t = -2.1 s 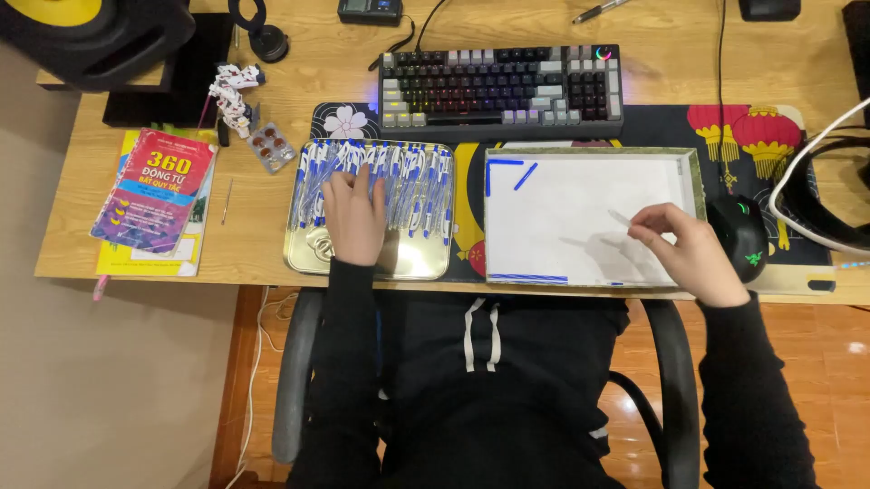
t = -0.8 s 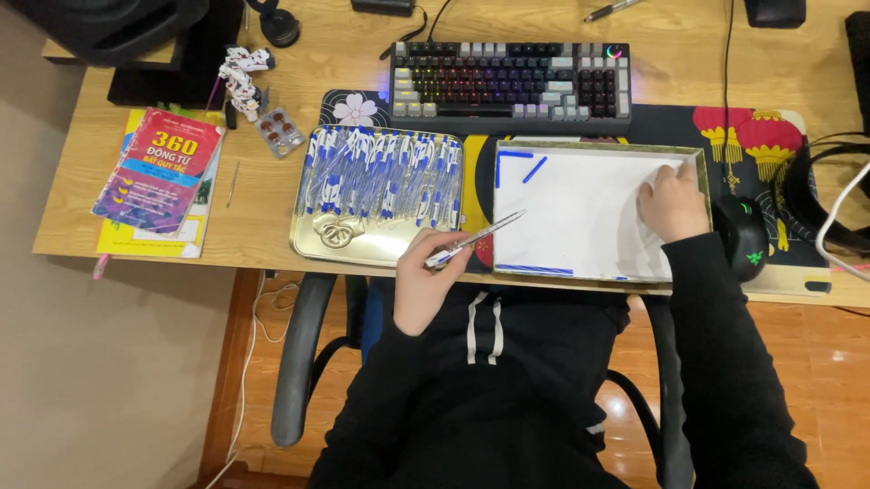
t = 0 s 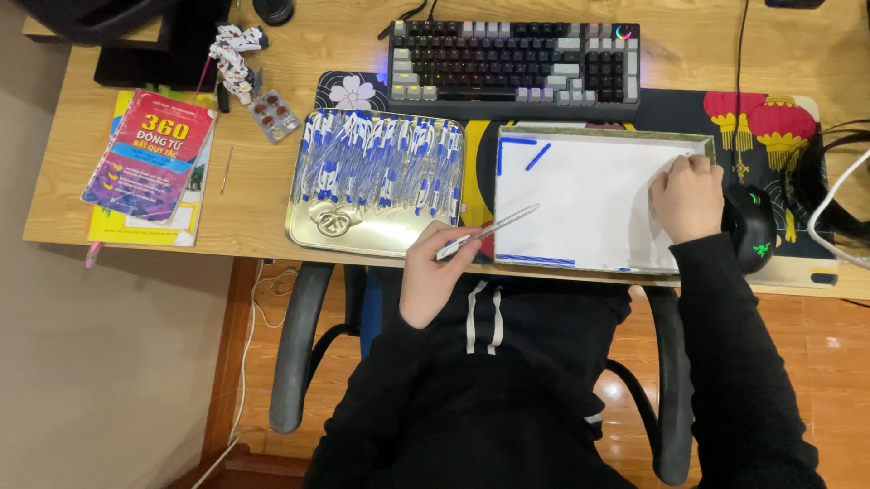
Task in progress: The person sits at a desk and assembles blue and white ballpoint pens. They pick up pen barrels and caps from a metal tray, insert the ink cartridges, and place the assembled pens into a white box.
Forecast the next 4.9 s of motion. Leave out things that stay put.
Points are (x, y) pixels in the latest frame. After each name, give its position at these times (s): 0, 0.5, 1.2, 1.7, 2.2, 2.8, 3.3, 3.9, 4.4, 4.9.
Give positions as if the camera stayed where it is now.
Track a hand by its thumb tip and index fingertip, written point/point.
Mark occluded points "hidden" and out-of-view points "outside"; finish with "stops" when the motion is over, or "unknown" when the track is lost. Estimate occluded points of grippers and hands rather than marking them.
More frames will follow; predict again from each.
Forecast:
blue and white ballpoint pen with clear barrel: (485, 232) (449, 246) (477, 243) (510, 272) (515, 275) (498, 254) (513, 262) (513, 266) (517, 268) (504, 254)
thin blue ink refill: hidden hidden hidden hidden hidden hidden hidden (556, 258) (560, 256) (567, 232)
left hand: (477, 243)/(481, 228) (465, 246)/(460, 241) (484, 246)/(486, 235) (522, 274)/(525, 258) (523, 278)/(525, 264) (507, 255)/(514, 243) (520, 264)/(526, 255) (520, 268)/(522, 261) (529, 272)/(530, 259) (513, 260)/(518, 246)
right hand: (666, 172)/(679, 171) (669, 172)/(665, 168) (659, 181)/(659, 185) (531, 268)/(518, 259) (535, 276)/(522, 264) (528, 259)/(532, 250) (525, 270)/(523, 264) (560, 259)/(551, 252) (569, 254)/(564, 246) (587, 224)/(574, 222)

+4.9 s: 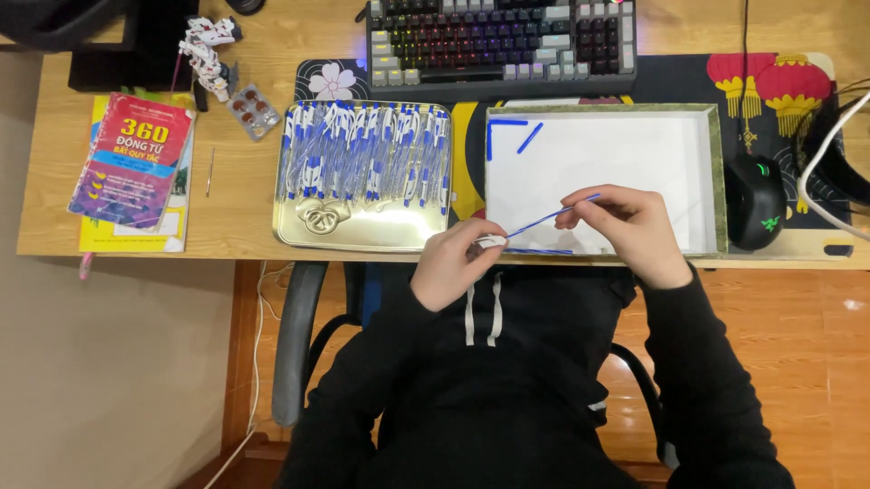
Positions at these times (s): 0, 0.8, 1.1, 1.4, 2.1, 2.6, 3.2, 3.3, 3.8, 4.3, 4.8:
blue and white ballpoint pen with clear barrel: (489, 242) (487, 239) (482, 238) (478, 240) (483, 242) (482, 247) (474, 249) (474, 251) (475, 254) (484, 257) (455, 243)
thin blue ink refill: (552, 216) (532, 223) hidden hidden hidden hidden hidden hidden hidden hidden hidden
short blue pen plunger: (529, 137) (529, 137) (529, 137) (525, 139) (517, 218) (514, 235) (507, 235) (507, 237) (494, 247) (494, 252) (456, 230)
left hand: (499, 247)/(503, 232) (507, 239)/(510, 226) (494, 241)/(496, 229) (492, 243)/(494, 230) (495, 246)/(497, 234) (501, 249)/(503, 239) (494, 246)/(497, 238) (496, 250)/(494, 240) (496, 251)/(492, 242) (503, 258)/(499, 250) (467, 236)/(462, 239)
right hand: (573, 206)/(559, 205) (550, 221)/(533, 215) (535, 179)/(524, 154) (544, 173)/(522, 146) (513, 228)/(507, 212) (510, 244)/(501, 232) (514, 239)/(511, 232) (512, 242)/(507, 234) (499, 256)/(491, 242) (531, 269)/(516, 225) (775, 182)/(780, 156)

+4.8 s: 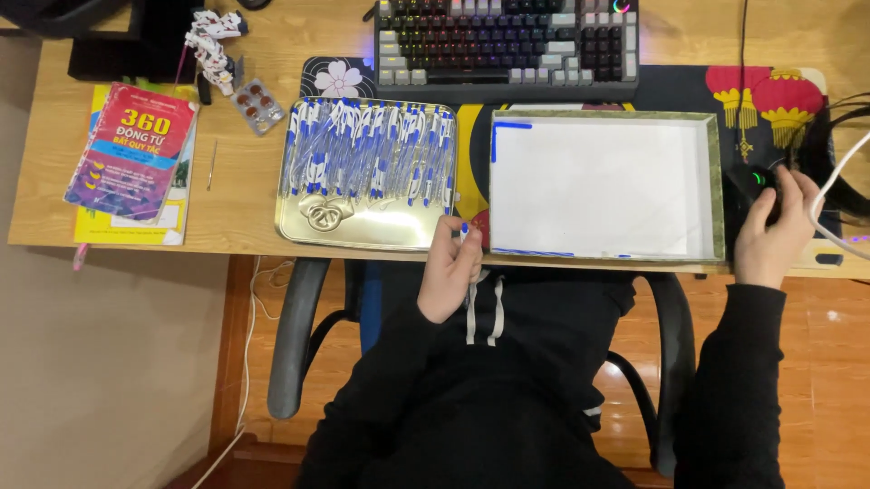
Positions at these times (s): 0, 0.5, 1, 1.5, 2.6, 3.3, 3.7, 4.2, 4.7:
blue and white ballpoint pen with clear barrel: (464, 242) (459, 249) (319, 227) (363, 194) (391, 186) (392, 190) hidden hidden hidden
left hand: (476, 234)/(471, 237) (448, 217)/(465, 233) (289, 207)/(309, 212) (347, 166)/(337, 147) (396, 184)/(401, 174) (399, 190)/(406, 179) (394, 191)/(401, 181) (516, 262)/(514, 226) (520, 255)/(518, 251)
right hand: (775, 191)/(780, 166) (736, 198)/(749, 177) (729, 217)/(728, 206) (731, 200)/(752, 183) (731, 205)/(744, 182) (728, 206)/(755, 178) (776, 200)/(783, 179) (630, 245)/(632, 242) (645, 259)/(644, 253)

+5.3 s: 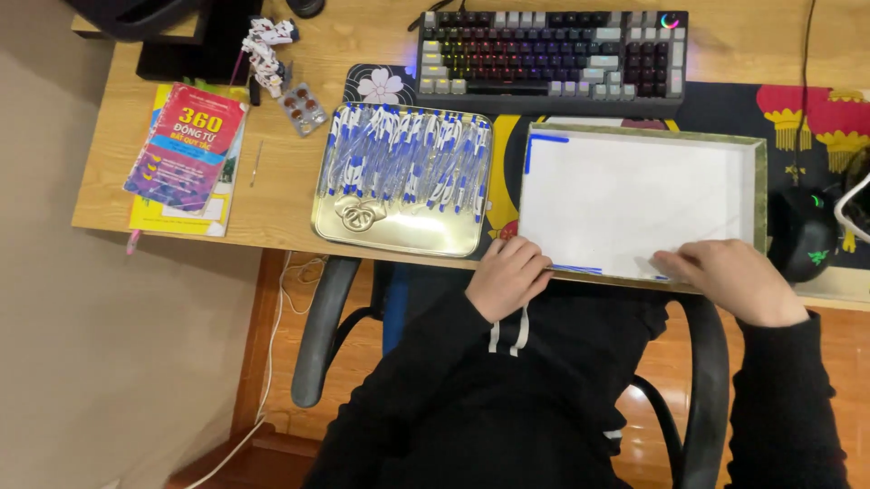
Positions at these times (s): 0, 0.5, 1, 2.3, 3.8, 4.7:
thin blue ink refill: hidden hidden hidden (557, 303) (500, 326) (621, 245)
blue and white ballpoint pen with clear barrel: hidden hidden hidden hidden (430, 227) (561, 286)
left hand: (552, 272)/(545, 264) (554, 271)/(558, 252) (556, 272)/(562, 254) (400, 190)/(397, 187) (456, 220)/(451, 206) (562, 278)/(579, 274)
right hand: (657, 259)/(677, 283) (564, 266)/(566, 260) (566, 262)/(574, 261) (574, 311)/(562, 332) (513, 328)/(518, 332) (622, 264)/(597, 249)

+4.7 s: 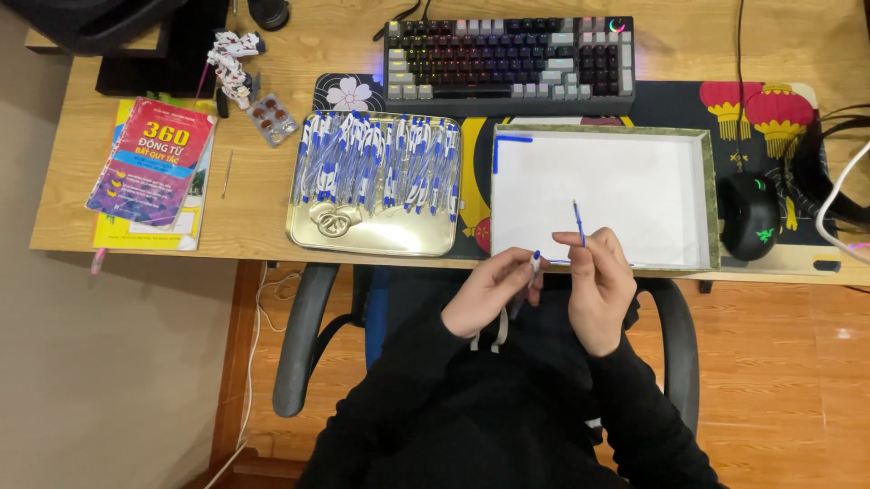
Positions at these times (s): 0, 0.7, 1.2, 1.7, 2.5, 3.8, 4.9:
thin blue ink refill: (580, 230) (563, 303) (578, 287) (593, 244) (576, 184) (505, 160) (579, 212)
blue and white ballpoint pen with clear barrel: (530, 276) (500, 242) (508, 251) (525, 264) (539, 269) (531, 259) (526, 219)
short blue pen plunger: (537, 255) (484, 230) (503, 244) (535, 250) hidden hidden (502, 156)
left hand: (531, 268)/(546, 263) (504, 249)/(507, 231) (519, 264)/(516, 244) (535, 276)/(522, 258) (542, 278)/(544, 261) (534, 270)/(536, 255) (536, 262)/(542, 272)
right hand: (582, 246)/(559, 235) (525, 267)/(513, 259) (528, 262)/(517, 256) (574, 249)/(549, 233) (558, 176)/(557, 167) (509, 172)/(509, 158) (524, 224)/(526, 212)

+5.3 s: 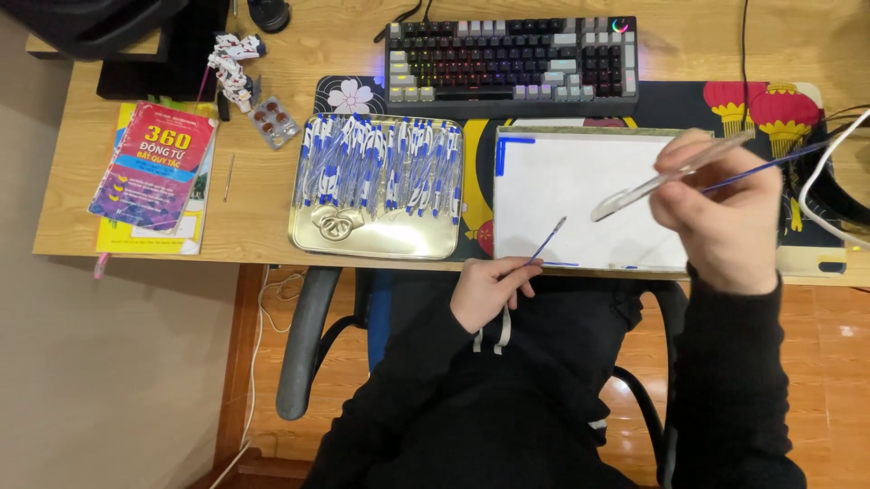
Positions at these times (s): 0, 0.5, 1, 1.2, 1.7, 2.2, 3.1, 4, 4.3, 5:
thin blue ink refill: (761, 167) (672, 200) (667, 206) (662, 209) (649, 234) (648, 228) (605, 217) (714, 123) (707, 122) (705, 118)
blue and white ballpoint pen with clear barrel: (672, 177) (655, 220) (657, 223) (654, 224) (651, 254) (644, 249) (654, 254) stops
thin blue ink refill with spring: (545, 243) (537, 235) (536, 234) (533, 233) (532, 230) (526, 229) (548, 235) (559, 235) stops
left hand: (534, 270)/(542, 263) (533, 266)/(538, 272) (535, 267)/(536, 273) (533, 268)/(538, 267) (532, 266)/(538, 265) (532, 266)/(528, 279) (535, 262)/(535, 265) (542, 269)/(537, 286) (543, 268)/(536, 287) (546, 277)/(544, 287)
right hand: (657, 188)/(660, 167) (664, 218)/(664, 213) (665, 231)/(665, 229) (656, 233)/(652, 223) (655, 262)/(651, 253) (649, 246)/(647, 247) (564, 218)/(554, 211) (690, 151)/(724, 134) (690, 150)/(708, 141) (684, 143)/(711, 125)

